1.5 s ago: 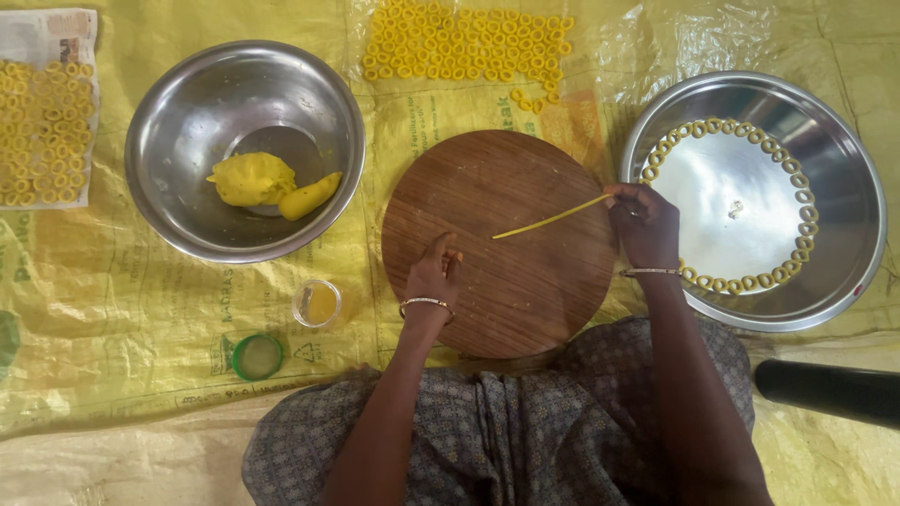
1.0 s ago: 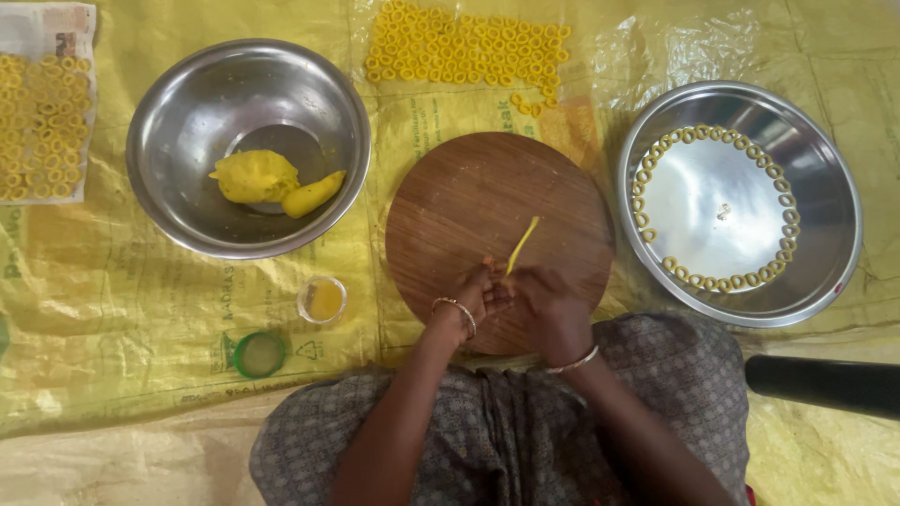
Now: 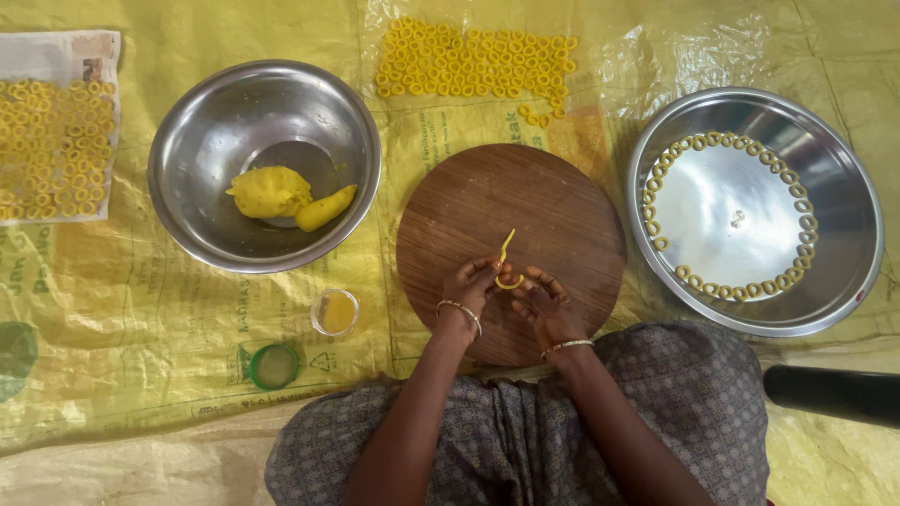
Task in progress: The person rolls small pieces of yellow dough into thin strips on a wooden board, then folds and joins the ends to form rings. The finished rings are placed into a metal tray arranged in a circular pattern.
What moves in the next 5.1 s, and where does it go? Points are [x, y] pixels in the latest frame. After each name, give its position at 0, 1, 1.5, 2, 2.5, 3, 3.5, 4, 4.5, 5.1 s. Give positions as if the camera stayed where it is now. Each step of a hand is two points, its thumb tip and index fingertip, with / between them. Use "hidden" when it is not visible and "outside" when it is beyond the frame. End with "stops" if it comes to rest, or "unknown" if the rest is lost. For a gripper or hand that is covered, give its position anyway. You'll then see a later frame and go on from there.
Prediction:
thin yellow dough strip: [502, 263] [502, 255] [502, 255] [497, 263] [498, 274] [511, 262] [515, 241] [533, 247] [513, 240] [492, 255]
left hand: [498, 264]/[499, 259] [492, 267]/[497, 259] [495, 269]/[497, 262] [490, 269]/[479, 250] [475, 279]/[485, 251] [463, 270]/[465, 268] [455, 270]/[466, 251] [456, 270]/[464, 254] [487, 261]/[498, 273] [488, 250]/[492, 236]
right hand: [529, 286]/[529, 274] [508, 277]/[504, 263] [508, 277]/[504, 265] [506, 276]/[494, 254] [499, 285]/[497, 270] [516, 257]/[511, 247] [523, 237]/[517, 226] [541, 242]/[535, 233] [524, 242]/[522, 230] [524, 260]/[516, 249]

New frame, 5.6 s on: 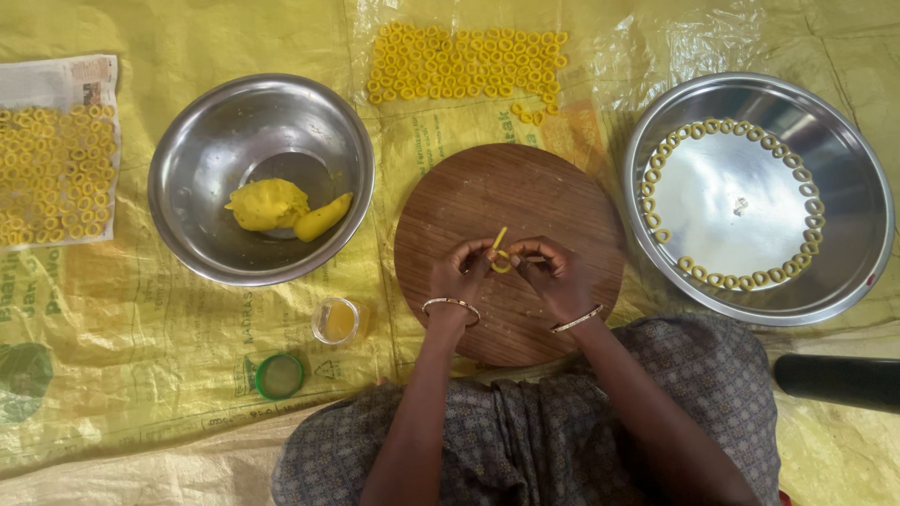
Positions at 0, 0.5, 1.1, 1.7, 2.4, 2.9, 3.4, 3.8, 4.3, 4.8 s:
thin yellow dough strip: [496, 250] [502, 258] [508, 259] [506, 257] [524, 264] [522, 256] hidden hidden hidden hidden

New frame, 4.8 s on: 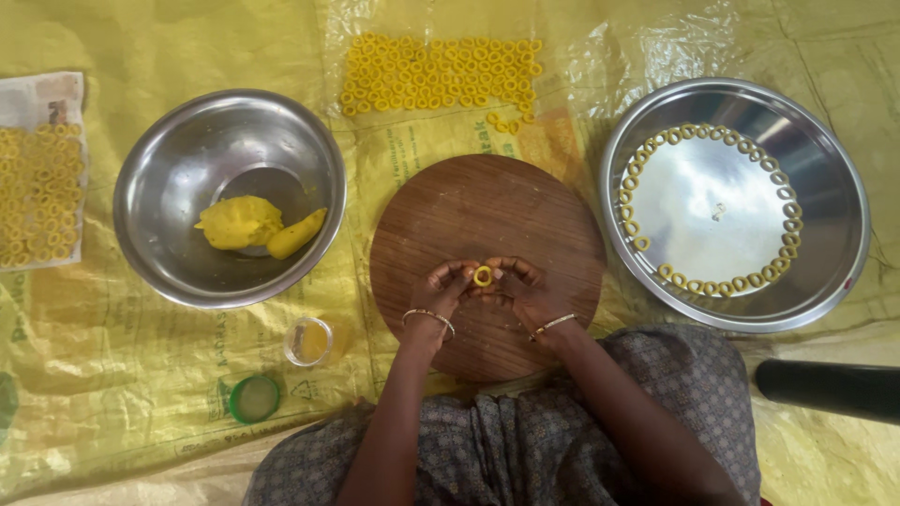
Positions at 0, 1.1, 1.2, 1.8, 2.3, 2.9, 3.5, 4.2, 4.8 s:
small yellow dough ring: hidden [451, 276] [451, 276] [447, 278] [444, 280] [432, 260] [555, 200] [643, 212] [624, 199]
small yellow dough ring: [482, 275] [664, 255] [664, 254] [663, 258] [655, 259] [641, 261] stops
left hand: [470, 270]/[476, 265] [493, 279]/[484, 257] [494, 280]/[485, 256] [490, 279]/[483, 258] [437, 268]/[438, 251] [428, 258]/[428, 243] [435, 261]/[431, 246] [444, 270]/[446, 250] [441, 279]/[441, 261]
right hand: [498, 270]/[489, 267] [667, 251]/[665, 254] [666, 251]/[664, 254] [675, 249]/[668, 253] [643, 240]/[642, 228] [448, 281]/[445, 270] [575, 201]/[570, 198] [650, 206]/[655, 206] [647, 207]/[648, 206]

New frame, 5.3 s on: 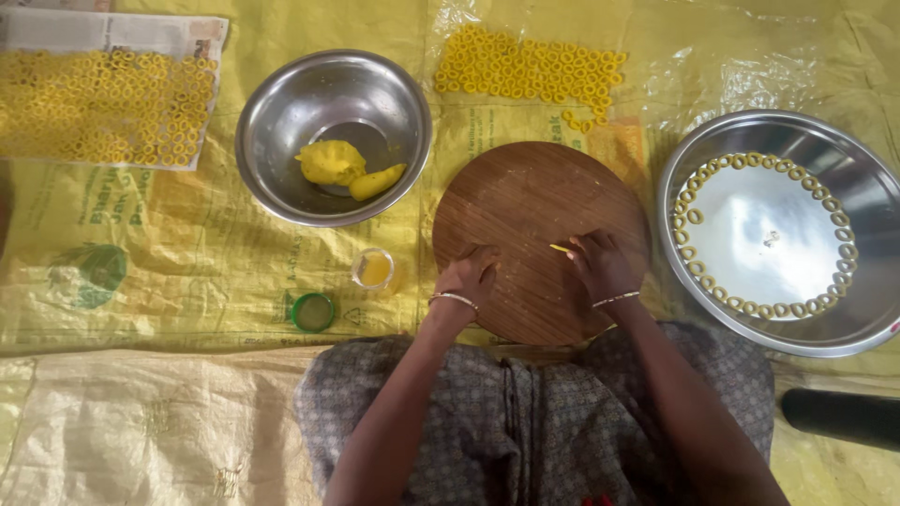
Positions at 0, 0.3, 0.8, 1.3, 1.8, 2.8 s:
thin yellow dough strip: [562, 249] [554, 249] [403, 221] hidden hidden hidden
thick tapered yellow dough log: [375, 183] [375, 183] [375, 183] [375, 191] [439, 185] [563, 256]
left hand: [492, 267]/[494, 249] [447, 247]/[449, 233] [386, 213]/[409, 204] [351, 207]/[357, 201] [371, 206]/[378, 201] [541, 245]/[527, 237]
right hand: [574, 254]/[576, 238] [555, 254]/[557, 247] [407, 221]/[395, 213] [378, 194]/[372, 178] [445, 177]/[470, 156] [569, 270]/[562, 233]

